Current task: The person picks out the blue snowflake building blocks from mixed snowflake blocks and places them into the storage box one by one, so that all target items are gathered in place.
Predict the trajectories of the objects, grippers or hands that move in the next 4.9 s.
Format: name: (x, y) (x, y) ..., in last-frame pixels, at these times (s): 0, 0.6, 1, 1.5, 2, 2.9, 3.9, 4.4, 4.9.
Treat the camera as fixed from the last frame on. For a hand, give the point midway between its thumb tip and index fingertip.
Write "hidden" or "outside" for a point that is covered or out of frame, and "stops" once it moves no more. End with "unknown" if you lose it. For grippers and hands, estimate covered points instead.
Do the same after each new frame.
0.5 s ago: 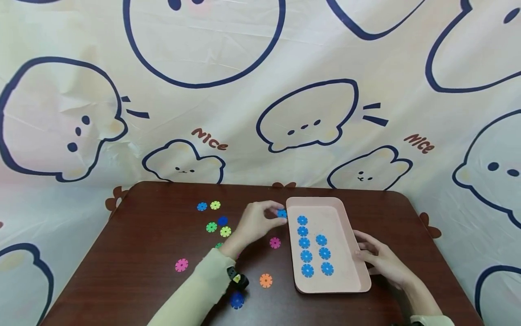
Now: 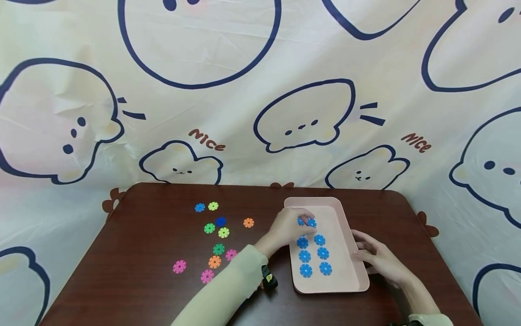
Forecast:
left hand: (309, 224) (316, 228) (315, 228) (317, 222) (306, 212) (229, 197) (195, 206) stops

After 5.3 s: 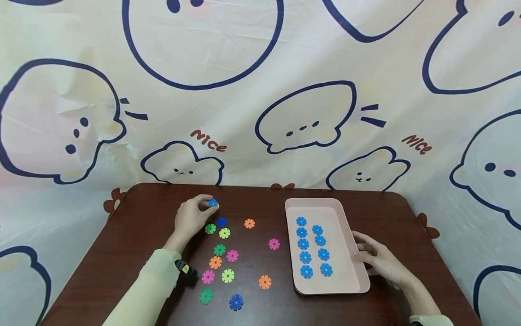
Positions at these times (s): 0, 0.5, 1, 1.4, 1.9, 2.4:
light blue snowflake block: (213, 203) (249, 200) (292, 207) (311, 214) (316, 217) (315, 218)
left hand: (210, 202) (247, 200) (289, 206) (308, 213) (312, 216) (312, 216)

